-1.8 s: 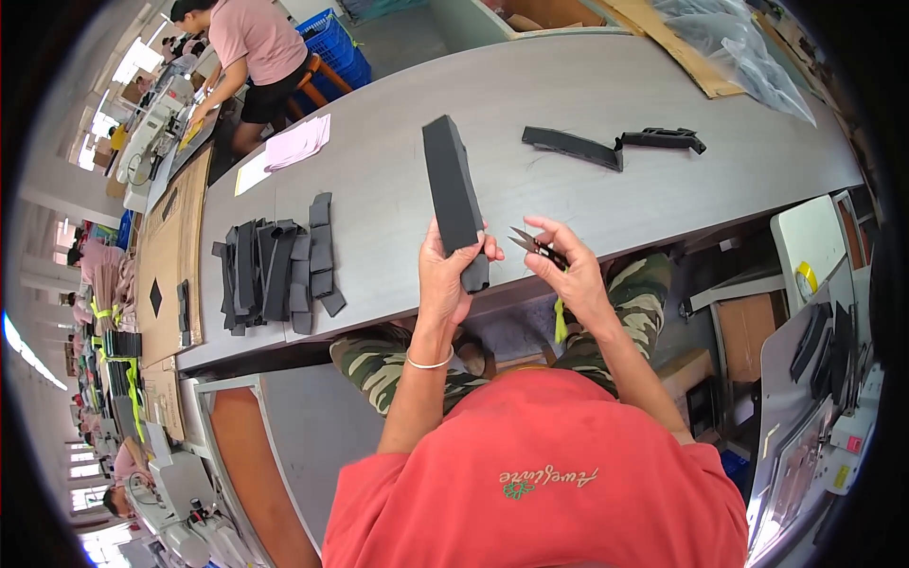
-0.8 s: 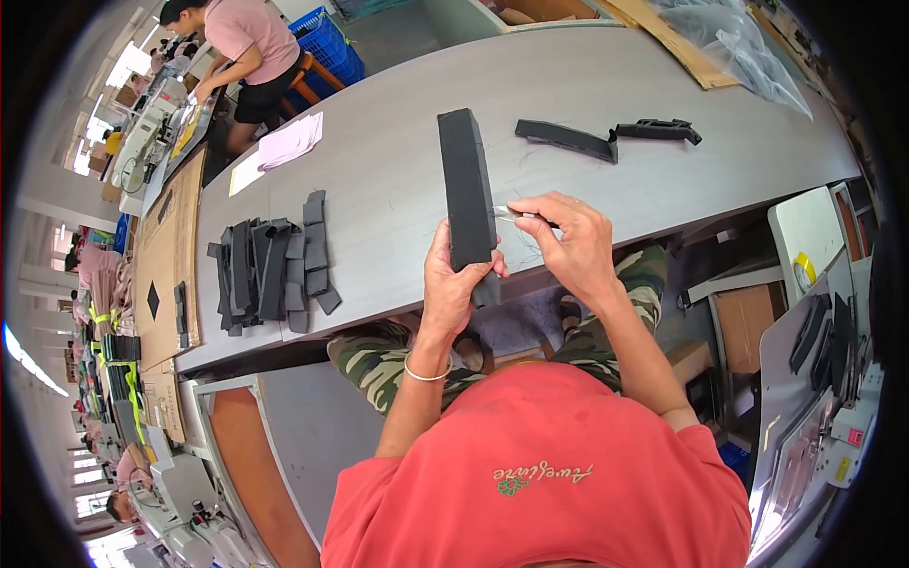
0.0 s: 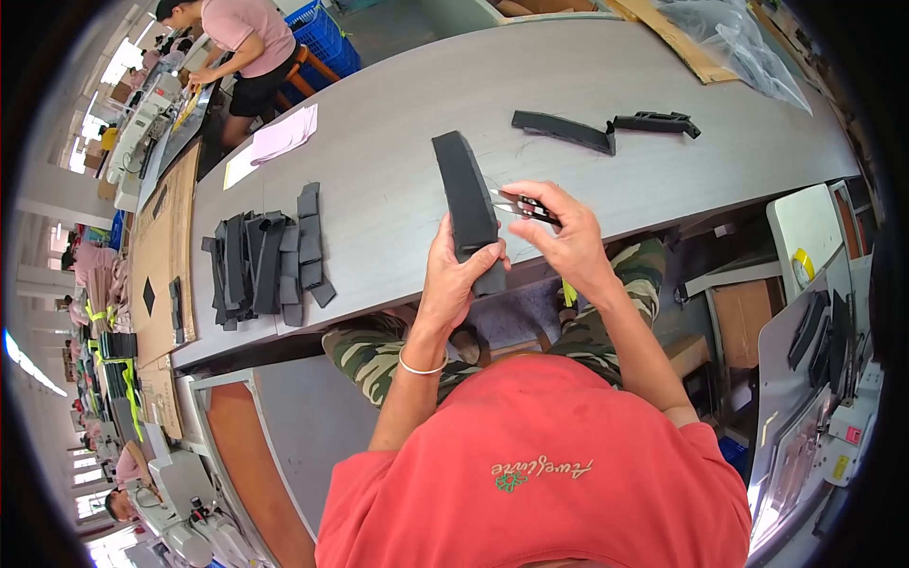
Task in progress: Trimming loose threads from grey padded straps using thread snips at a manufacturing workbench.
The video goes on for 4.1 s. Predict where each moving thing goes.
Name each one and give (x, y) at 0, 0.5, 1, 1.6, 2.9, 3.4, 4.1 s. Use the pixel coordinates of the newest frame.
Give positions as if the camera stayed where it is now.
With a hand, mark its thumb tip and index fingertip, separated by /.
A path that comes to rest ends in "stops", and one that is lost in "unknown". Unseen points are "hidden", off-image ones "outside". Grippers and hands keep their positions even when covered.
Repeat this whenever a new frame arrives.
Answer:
grey padded strap: (469, 207) (491, 222) (502, 229) (494, 222) (495, 239) (505, 234) (495, 215)
black thread snips with yellow-green ribbon: (528, 207) (539, 199) (553, 185) (513, 247) (547, 241) (530, 234) (538, 245)
left hand: (497, 246)/(487, 216) (496, 245)/(500, 225) (492, 247)/(497, 234) (501, 243)/(493, 235) (489, 237)/(493, 235) (510, 247)/(503, 238) (483, 232)/(474, 232)
right hand: (517, 225)/(510, 192) (517, 208)/(513, 202) (529, 191)/(530, 194) (519, 236)/(517, 226) (541, 246)/(539, 233) (525, 236)/(521, 223) (519, 247)/(521, 241)

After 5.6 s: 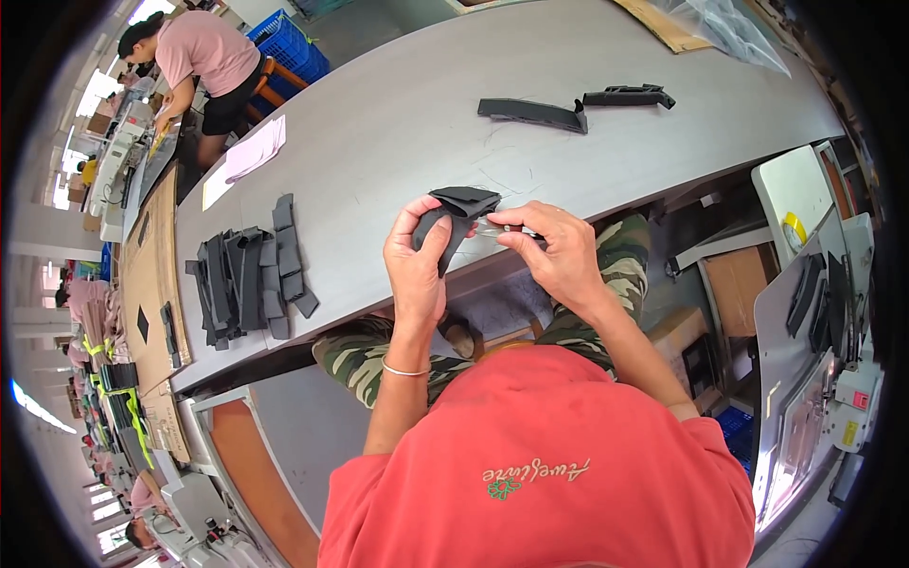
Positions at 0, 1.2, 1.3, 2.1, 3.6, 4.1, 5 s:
grey padded strap: (449, 213) (456, 222) (456, 221) (465, 239) (495, 246) (488, 242) (477, 254)
black thread snips with yellow-green ribbon: (511, 230) (506, 238) (505, 239) (498, 239) (501, 233) (485, 257) (491, 255)
left hand: (444, 219)/(438, 201) (454, 229)/(448, 204) (453, 228)/(446, 202) (467, 250)/(460, 237) (478, 246)/(483, 246) (464, 240)/(466, 244) (450, 242)/(455, 244)
right hand: (501, 237)/(498, 220) (498, 244)/(495, 231) (496, 245)/(493, 231) (500, 249)/(480, 217) (492, 236)/(489, 230) (489, 253)/(477, 240) (481, 265)/(487, 237)

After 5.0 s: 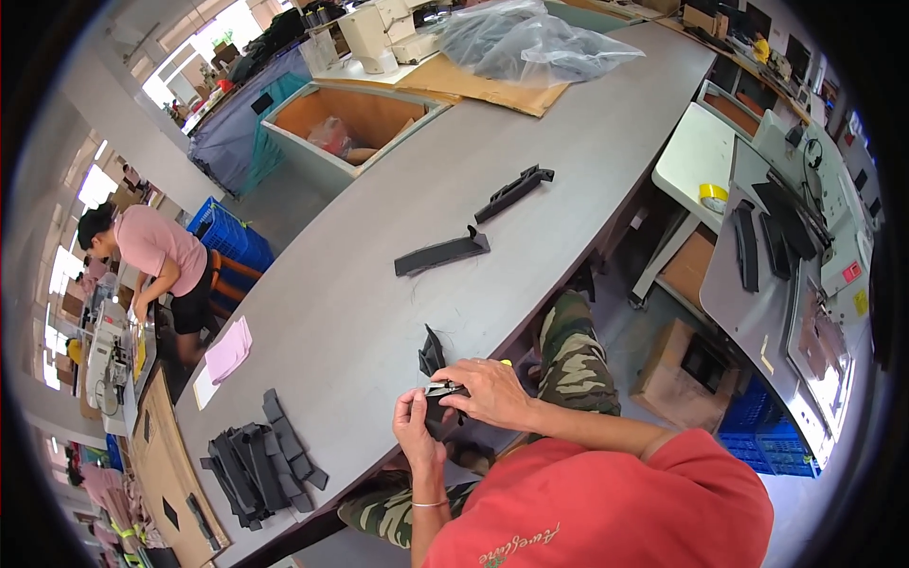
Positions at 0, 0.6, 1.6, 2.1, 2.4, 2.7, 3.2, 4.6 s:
grey padded strap: (438, 393) (431, 380) (434, 364) (424, 362) (424, 352) (415, 360) (396, 355) (391, 360)
black thread snips with yellow-green ribbon: (447, 390) (452, 383) (442, 380) (445, 380) (447, 372) (451, 378) (459, 354) (436, 380)
left hand: (413, 391)/(418, 390) (419, 388)/(423, 386) (421, 394)/(417, 389) (431, 408)/(416, 388) (435, 396)/(417, 387) (449, 401)/(440, 388) (429, 393)/(420, 380) (422, 396)/(410, 382)
right hand: (443, 402)/(438, 377) (453, 391)/(449, 376) (429, 389)/(431, 375) (439, 390)/(429, 378) (439, 382)/(432, 369) (440, 382)/(432, 373) (452, 365)/(443, 346) (444, 376)/(414, 375)

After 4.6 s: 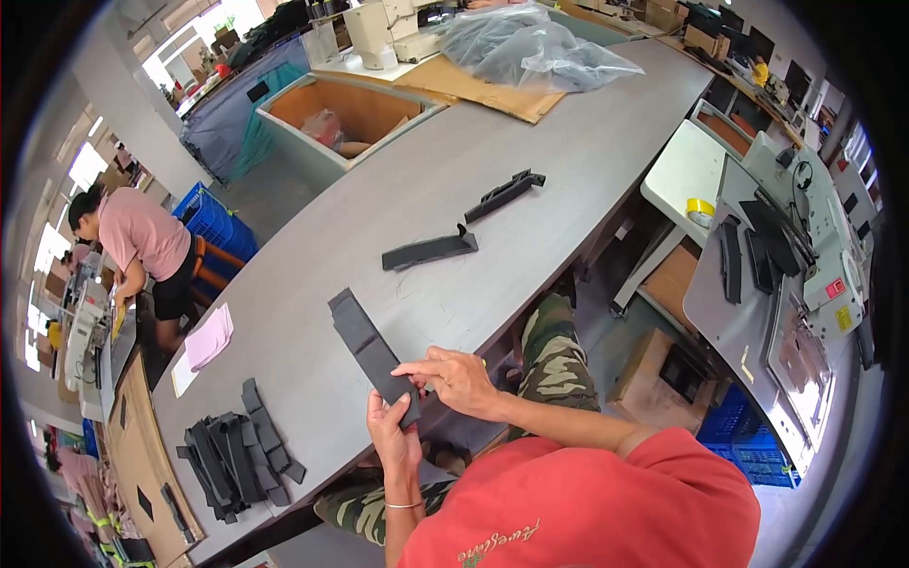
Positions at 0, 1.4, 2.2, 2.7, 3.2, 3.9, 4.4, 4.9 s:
grey padded strap: (375, 356) (374, 353) (395, 348) (371, 356) (374, 349) (379, 351) (371, 346) (371, 350)
black thread snips with yellow-green ribbon: (420, 378) (418, 370) (415, 374) (433, 358) (432, 360) (442, 376) (436, 378) (437, 382)
left hand: (406, 394)/(394, 379) (402, 385)/(398, 376) (415, 389)/(415, 376) (377, 388)/(396, 374) (399, 381)/(407, 372) (390, 382)/(398, 379) (390, 379)/(391, 382) (393, 380)/(393, 389)
right hand: (428, 374)/(398, 372) (422, 375)/(409, 365) (421, 373)/(411, 367) (425, 373)/(414, 354) (415, 372)/(413, 359) (437, 386)/(427, 375) stops

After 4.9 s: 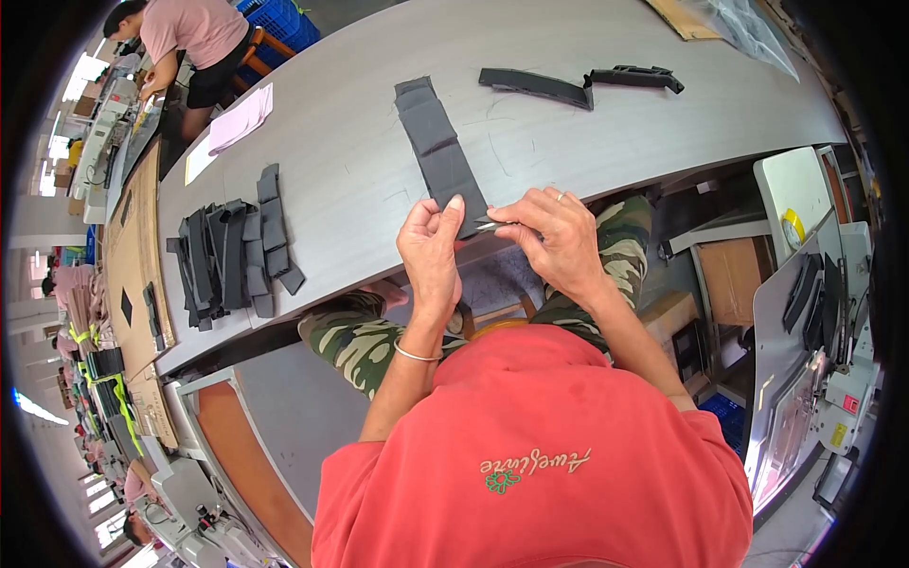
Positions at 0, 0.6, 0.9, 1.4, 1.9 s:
grey padded strap: (440, 158) (453, 168) (488, 188) (481, 240) (480, 253)
black thread snips with yellow-green ribbon: (504, 223) (507, 236) (538, 210) (501, 205) (494, 212)
left hand: (452, 201)/(447, 212) (464, 201)/(459, 220) (488, 212)/(491, 233) (482, 221)/(491, 206) (486, 233)/(492, 228)
right hand: (501, 231)/(499, 216) (505, 235)/(490, 216) (530, 209)/(521, 195) (495, 209)/(492, 198) (484, 216)/(481, 202)

